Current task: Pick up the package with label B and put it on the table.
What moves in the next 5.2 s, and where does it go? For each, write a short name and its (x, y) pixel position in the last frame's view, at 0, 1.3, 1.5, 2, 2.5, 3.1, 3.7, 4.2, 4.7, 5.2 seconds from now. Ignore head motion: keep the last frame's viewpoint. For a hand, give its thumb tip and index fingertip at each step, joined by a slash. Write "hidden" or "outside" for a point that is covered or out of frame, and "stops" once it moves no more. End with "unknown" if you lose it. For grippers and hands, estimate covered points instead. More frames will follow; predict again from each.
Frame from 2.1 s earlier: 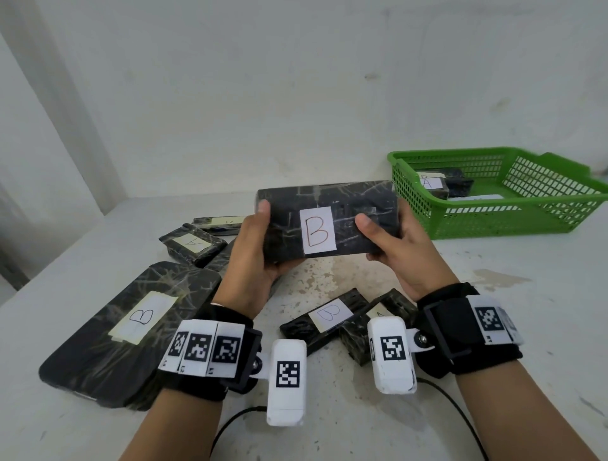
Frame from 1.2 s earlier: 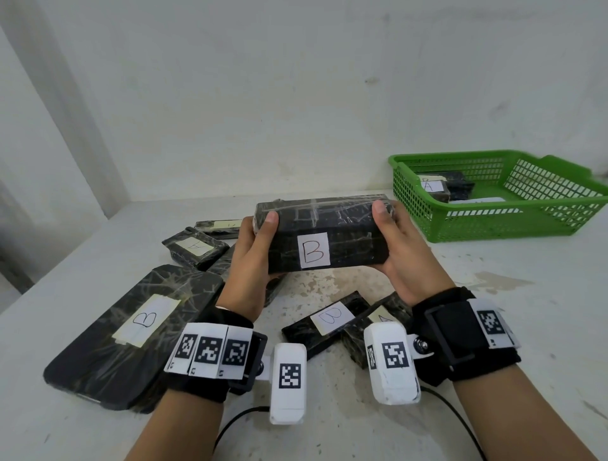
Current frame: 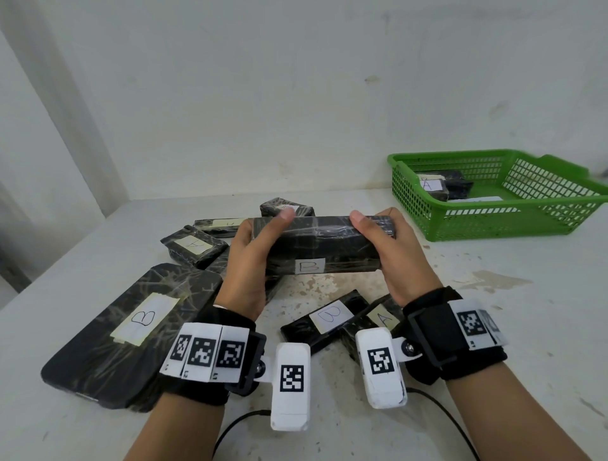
black wrapped rectangular package labeled B: (323, 244) (322, 238) (321, 237) (323, 223) (317, 222) (317, 239) (322, 242) (329, 239) (332, 234) (323, 220)
left hand: (299, 203)/(270, 213) (311, 220)/(253, 202) (311, 225)/(273, 210) (294, 208)/(264, 190) (255, 199)/(262, 201) (257, 196)/(275, 213) (285, 202)/(271, 215) (304, 225)/(283, 216) (302, 232)/(289, 217) (287, 229)/(282, 214)
right hand: (353, 207)/(361, 212) (340, 221)/(369, 222) (349, 220)/(363, 218) (369, 209)/(368, 202) (365, 221)/(362, 192) (367, 194)/(354, 202) (373, 199)/(368, 209) (356, 208)/(369, 204) (354, 205)/(388, 196) (367, 208)/(374, 189)

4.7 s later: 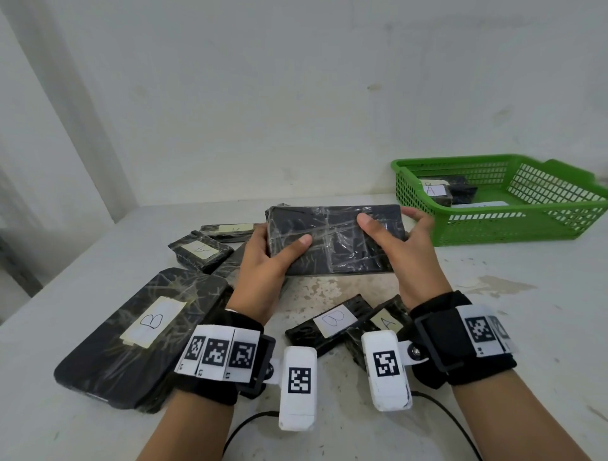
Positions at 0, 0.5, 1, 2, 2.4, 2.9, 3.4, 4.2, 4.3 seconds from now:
black wrapped rectangular package labeled B: (335, 240) (326, 226) (323, 222) (323, 230) (323, 227) (327, 232) (325, 234) (326, 239) (324, 240)
left hand: (306, 237)/(293, 222) (291, 234)/(286, 220) (292, 235)/(288, 218) (303, 246)/(281, 222) (300, 250)/(274, 208) (277, 210)/(283, 213) (272, 214)/(285, 221) (303, 221)/(252, 212) (303, 225)/(246, 212)
right hand: (356, 211)/(391, 202) (369, 214)/(376, 195) (379, 214)/(372, 196) (337, 241)/(372, 194) (335, 245)/(374, 188) (373, 209)/(369, 205) (377, 206)/(373, 212) (354, 215)/(366, 218) (349, 214)/(363, 220)

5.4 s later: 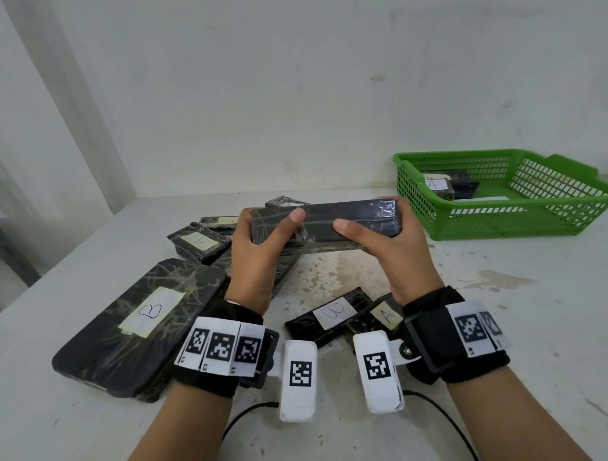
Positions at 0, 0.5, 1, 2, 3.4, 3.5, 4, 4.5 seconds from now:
black wrapped rectangular package labeled B: (325, 226) (329, 233) (325, 229) (319, 237) (320, 228) (319, 229) (321, 228) (325, 227)
left hand: (301, 207)/(257, 199) (292, 197)/(255, 198) (257, 187)/(274, 203) (266, 222)/(255, 204) (302, 223)/(303, 207) (301, 225)/(303, 209) (301, 226)/(304, 210) (311, 231)/(307, 206)
right hand: (337, 225)/(362, 205) (352, 208)/(369, 214) (369, 195)/(366, 214) (362, 210)/(359, 201) (351, 215)/(327, 207) (344, 216)/(328, 208) (335, 222)/(330, 209) (331, 235)/(332, 206)

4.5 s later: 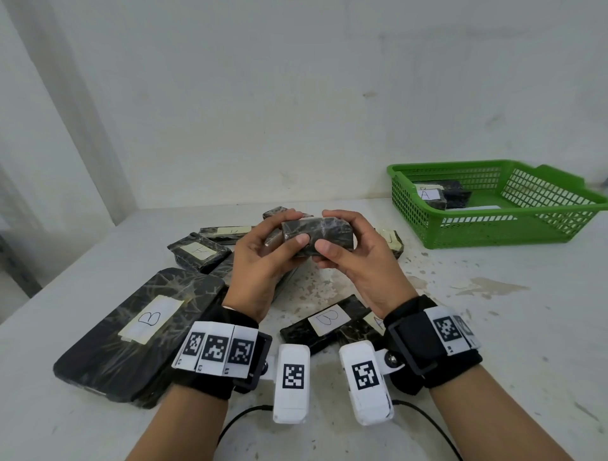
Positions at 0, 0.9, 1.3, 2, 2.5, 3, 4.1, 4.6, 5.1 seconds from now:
black wrapped rectangular package labeled B: (317, 236) (320, 225) (328, 217) (314, 235) (323, 235) (324, 237) (330, 234) (313, 222) (374, 226)
left hand: (304, 239)/(300, 216) (298, 233)/(305, 223) (307, 256)/(289, 215) (288, 219)/(295, 212) (303, 225)/(312, 218) (305, 230)/(312, 222) (321, 247)/(315, 221) (256, 213)/(260, 209) (320, 223)/(317, 229)
right hand: (323, 243)/(324, 216) (327, 231)/(349, 206) (329, 229)/(344, 207) (331, 263)/(337, 225) (354, 208)/(344, 225) (352, 203)/(343, 225) (338, 219)/(343, 220) (353, 232)/(371, 203) (425, 216)/(434, 206)

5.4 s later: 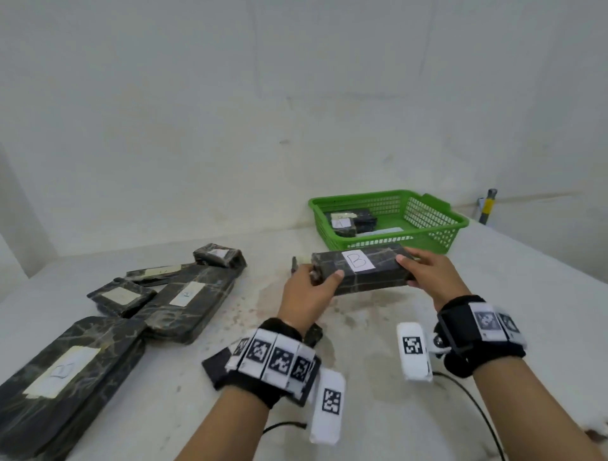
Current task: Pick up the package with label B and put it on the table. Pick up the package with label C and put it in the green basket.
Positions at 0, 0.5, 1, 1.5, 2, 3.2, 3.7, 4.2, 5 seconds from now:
black wrapped rectangular package labeled B: (364, 269) (387, 276) (387, 272) (395, 271) stops
small black wrapped package labeled C: (296, 266) (296, 266) (296, 266) (296, 266) (298, 267) (261, 285) (257, 292) (261, 296) (254, 285)
left hand: (341, 269)/(330, 272) (384, 292)/(362, 287) (374, 290)/(362, 280) (264, 268)/(265, 268) (238, 283)/(245, 283) (249, 271)/(259, 268) (252, 274)/(259, 282) (256, 273)/(255, 290) (248, 272)/(251, 276)
right hand: (395, 258)/(401, 249) (408, 271)/(412, 259) (405, 266)/(412, 256) (339, 265)/(341, 267) (301, 270)/(313, 273) (273, 272)/(265, 268) (272, 272)/(269, 285) (266, 277)/(272, 287) (267, 280)/(267, 272)

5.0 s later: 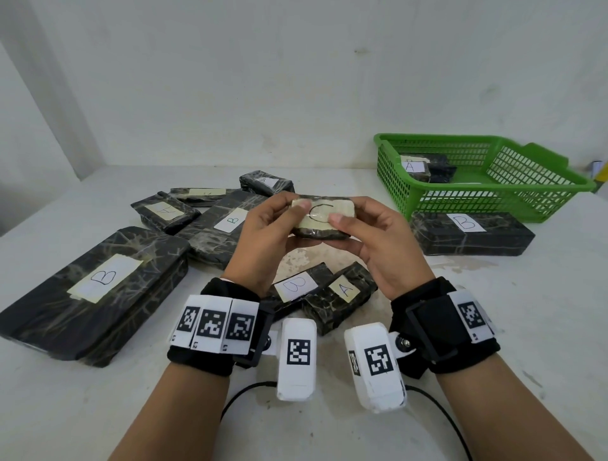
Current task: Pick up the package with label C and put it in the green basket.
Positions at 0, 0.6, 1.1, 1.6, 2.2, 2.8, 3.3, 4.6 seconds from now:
small black wrapped package labeled C: (322, 218) (321, 214) (327, 220) (326, 217) (331, 211) (331, 224) (338, 218) (323, 219)
left hand: (310, 203)/(314, 208) (319, 231)/(316, 199) (315, 214)/(320, 203) (315, 221)/(320, 209) (311, 203)/(317, 198) (321, 210)/(313, 222) (332, 223)/(325, 211) (310, 209)/(306, 216)
right hand: (333, 217)/(333, 206) (334, 227)/(330, 197) (336, 216)/(334, 201) (354, 193)/(342, 183) (351, 197)/(335, 197) (345, 203)/(333, 212) (349, 203)/(338, 207) (338, 210)/(329, 209)

